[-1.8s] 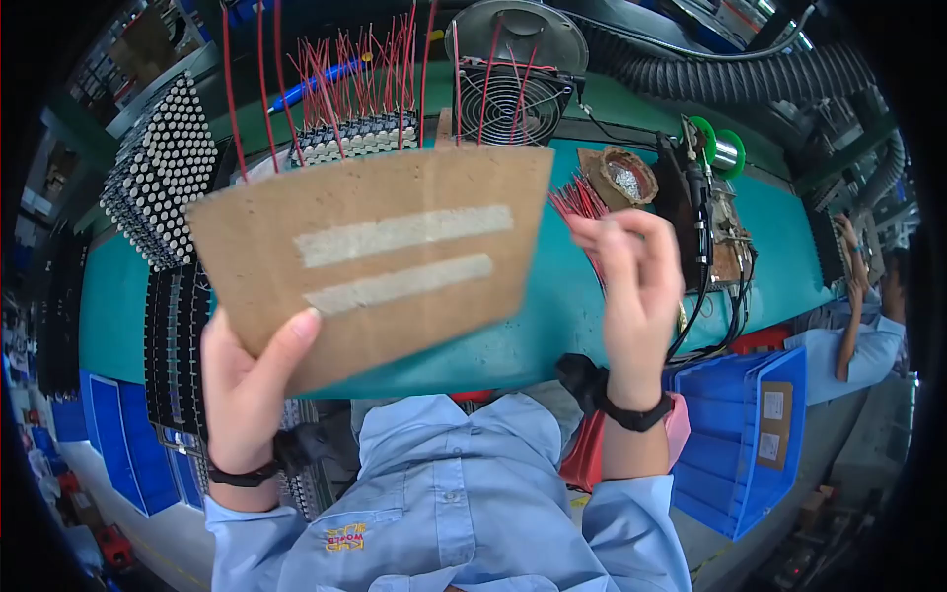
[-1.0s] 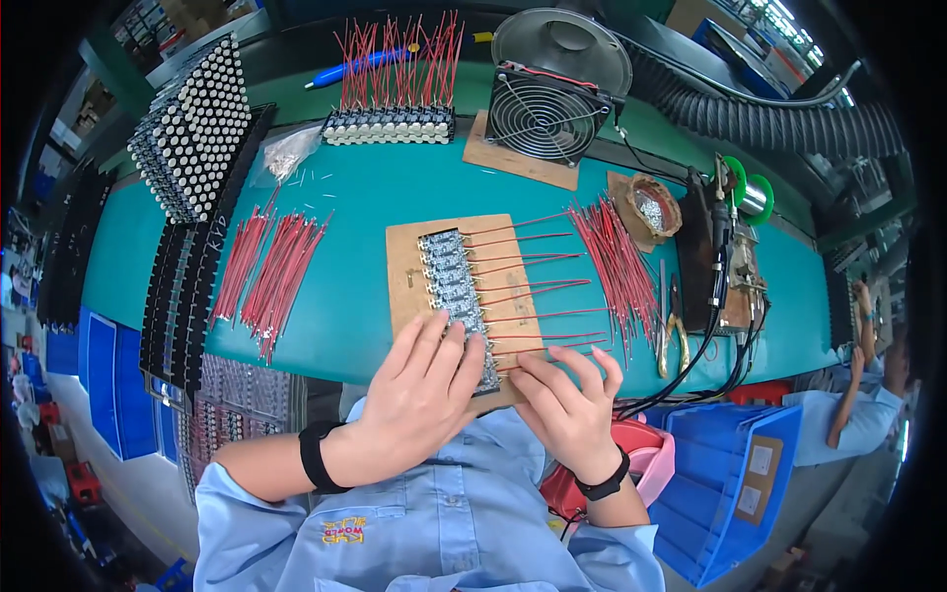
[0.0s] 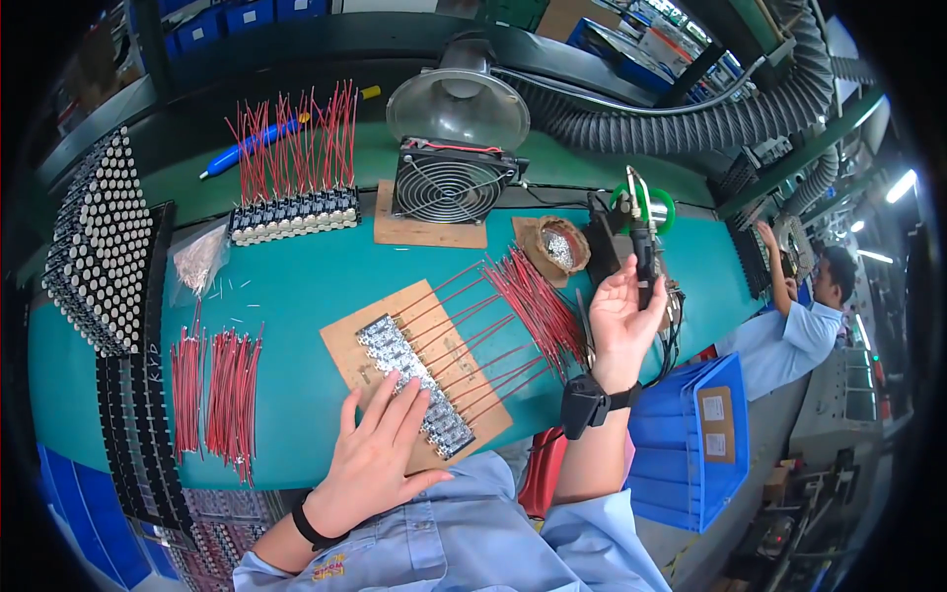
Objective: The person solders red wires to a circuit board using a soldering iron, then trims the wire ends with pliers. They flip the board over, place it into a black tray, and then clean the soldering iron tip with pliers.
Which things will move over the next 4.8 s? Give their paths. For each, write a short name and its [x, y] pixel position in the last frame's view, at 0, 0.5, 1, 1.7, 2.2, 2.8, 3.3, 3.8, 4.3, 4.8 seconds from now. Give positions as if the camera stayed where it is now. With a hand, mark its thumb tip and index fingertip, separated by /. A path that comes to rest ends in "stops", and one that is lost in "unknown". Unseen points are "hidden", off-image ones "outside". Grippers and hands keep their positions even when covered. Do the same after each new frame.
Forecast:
brown cardboard sheet: [416, 370] [403, 368] [390, 360] stops
black soldering iron gun: [642, 244] [610, 313] [490, 343] [471, 338] [474, 338] [481, 338] [481, 339] [478, 341] [599, 288] [496, 360]
left hand: [451, 474]/[421, 397] [445, 471]/[421, 396] [450, 475]/[423, 407] [447, 465]/[426, 414] [441, 452]/[426, 411] unknown
right hand: [661, 279]/[636, 259] [624, 345]/[634, 322] [507, 393]/[526, 346] [494, 387]/[509, 341] [495, 385]/[515, 341] [500, 385]/[526, 341] [498, 386]/[531, 342] [496, 385]/[522, 342] [601, 312]/[622, 309] [522, 397]/[546, 345]

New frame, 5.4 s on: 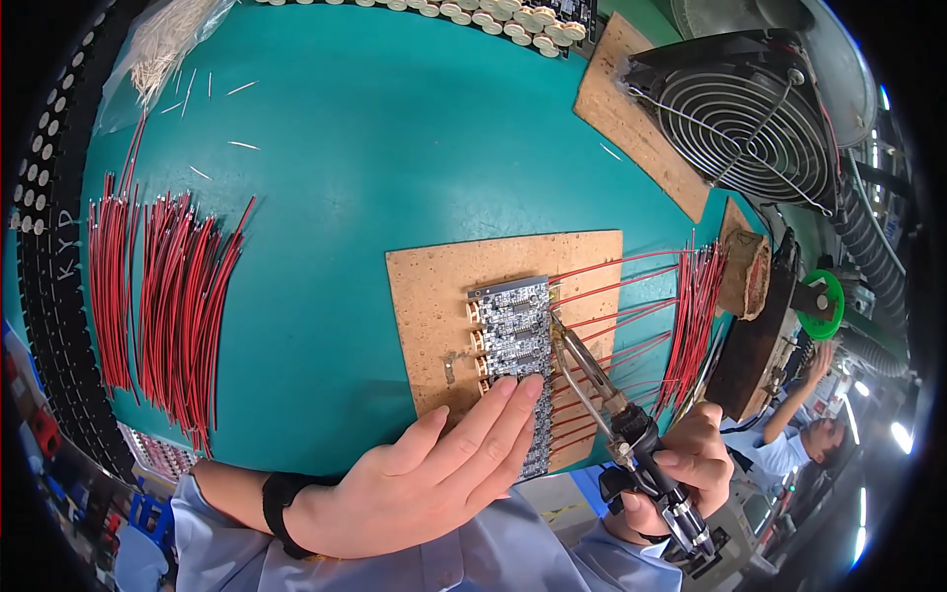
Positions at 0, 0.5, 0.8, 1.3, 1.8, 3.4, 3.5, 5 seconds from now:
black soldering iron gun: [635, 432] [635, 431] [633, 430] [663, 437] [628, 450] [624, 447] [674, 436] [698, 430]
right hand: [605, 498]/[659, 458] [607, 502]/[662, 461] [604, 497]/[658, 458] [623, 510]/[675, 469] [603, 519]/[656, 481] [603, 504]/[656, 471] [638, 492]/[683, 461] [661, 476]/[708, 437]

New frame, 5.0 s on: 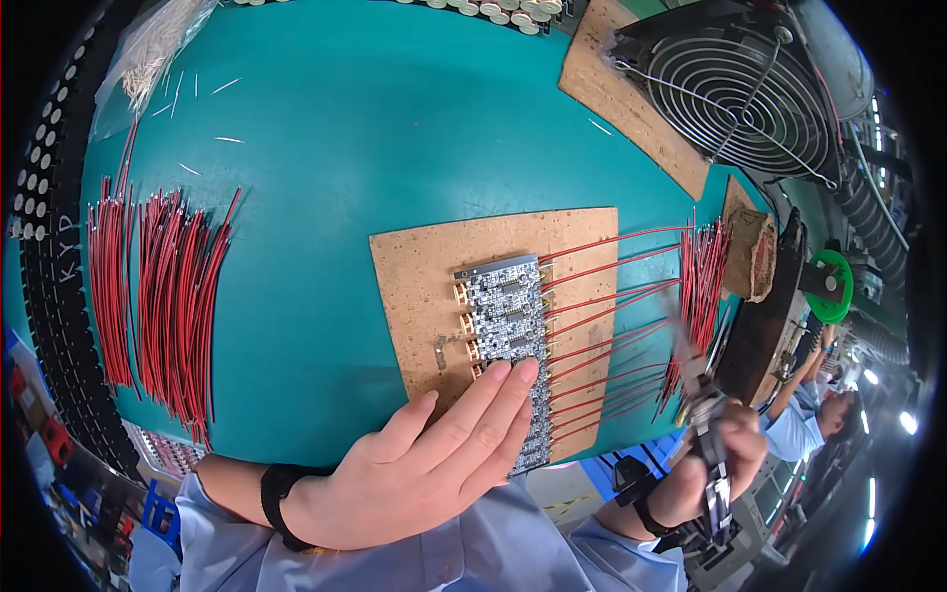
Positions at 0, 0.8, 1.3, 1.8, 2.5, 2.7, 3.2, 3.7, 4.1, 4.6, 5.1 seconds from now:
black soldering iron gun: [706, 419] [639, 435] [639, 431] [763, 385] [623, 450] [623, 449] [621, 450] [643, 455] [618, 467] [615, 466] [610, 468]
right hand: [667, 468]/[717, 427] [624, 498]/[668, 449] [623, 504]/[667, 445] [748, 391]/[762, 377] [597, 511]/[645, 467] [597, 517]/[646, 466] [599, 508]/[640, 470] [611, 512]/[657, 475] [594, 515]/[636, 482] [593, 512]/[633, 481] [589, 528]/[633, 484]

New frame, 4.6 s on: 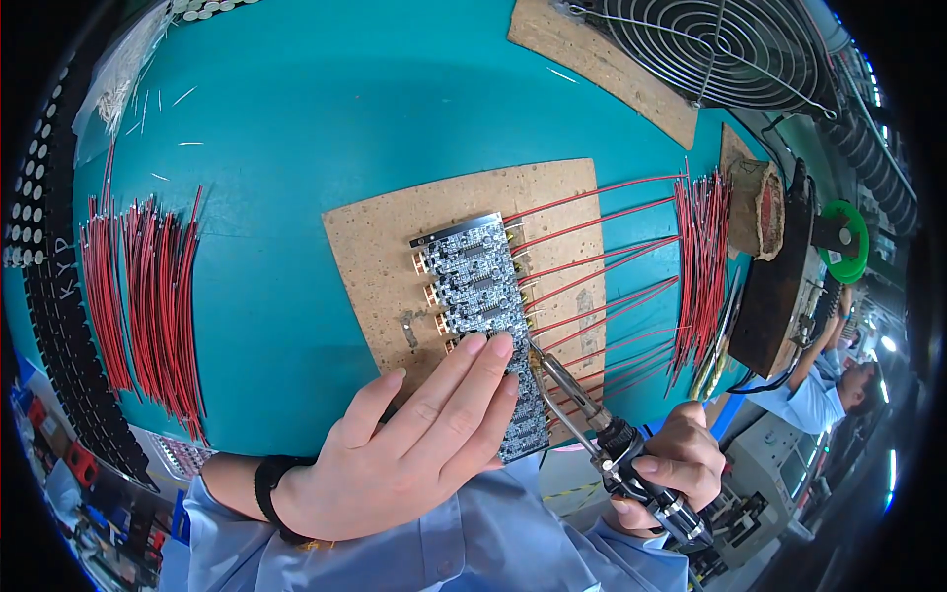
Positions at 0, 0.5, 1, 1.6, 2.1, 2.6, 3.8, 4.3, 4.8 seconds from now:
circuit board strip with red wires: [488, 337] [486, 337] [480, 334] [476, 333] hidden hidden [468, 342] [471, 340] [475, 340]
black soldering iron gun: [618, 445] [615, 448] [621, 455] [611, 459] [610, 452] [609, 455] [639, 439] [621, 441] [621, 442]
left hand: [491, 454]/[489, 387] [491, 457]/[490, 384] [493, 474]/[491, 378] [495, 478]/[494, 373] unknown
right hand: [597, 497]/[639, 463] [593, 515]/[640, 465] [597, 516]/[649, 474] [594, 505]/[638, 474] [588, 515]/[637, 470] [593, 505]/[635, 471] [615, 499]/[655, 468] [599, 508]/[642, 467] [597, 499]/[637, 471]

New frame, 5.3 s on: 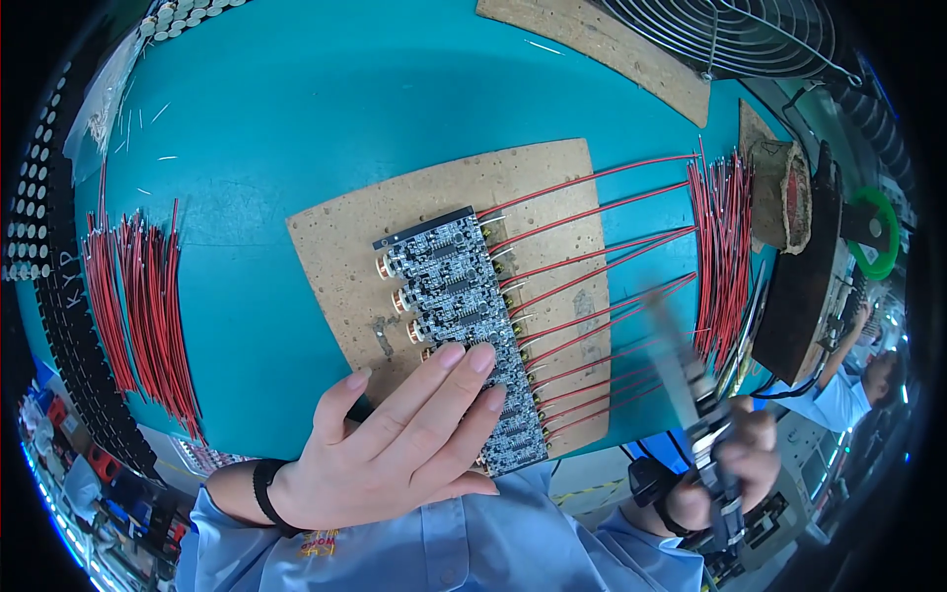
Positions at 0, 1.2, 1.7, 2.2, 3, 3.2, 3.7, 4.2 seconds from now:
black soldering iron gun: [707, 432] [618, 483] [612, 481] [610, 480] [617, 492] [608, 501] stops
right hand: [649, 496]/[703, 461] [596, 528]/[644, 503] [590, 526]/[636, 503] [588, 529]/[636, 502] [593, 546]/[642, 516] [583, 548]/[631, 524] [586, 530]/[618, 523] [583, 532]/[618, 523]

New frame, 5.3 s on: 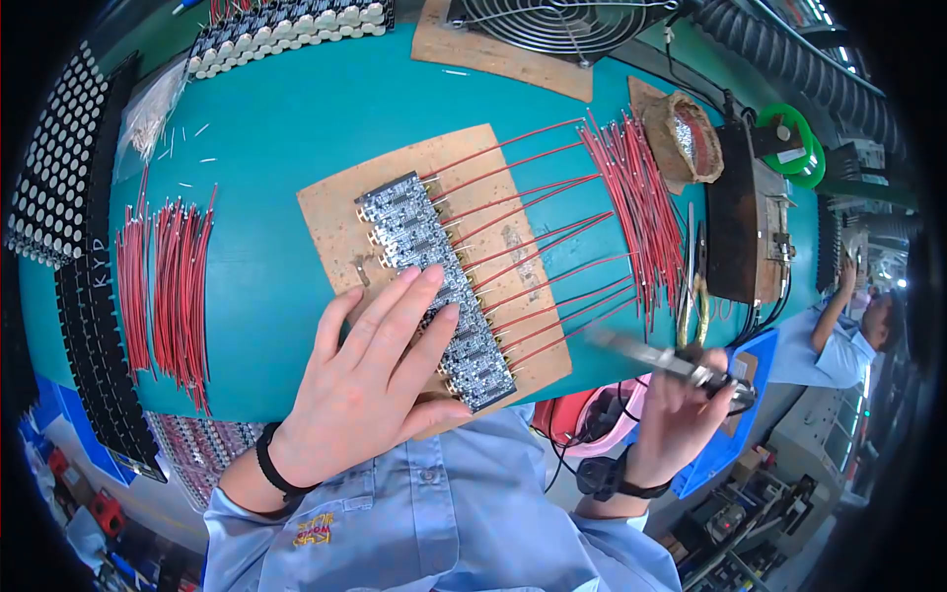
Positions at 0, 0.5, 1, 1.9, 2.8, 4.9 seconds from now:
black soldering iron gun: [692, 373] [605, 431] [605, 422] [599, 443] [592, 448] [602, 455]
right hand: [737, 405]/[716, 361] [588, 488]/[639, 434] [584, 500]/[635, 430] [586, 492]/[630, 455] [574, 503]/[622, 457] [583, 508]/[630, 466]

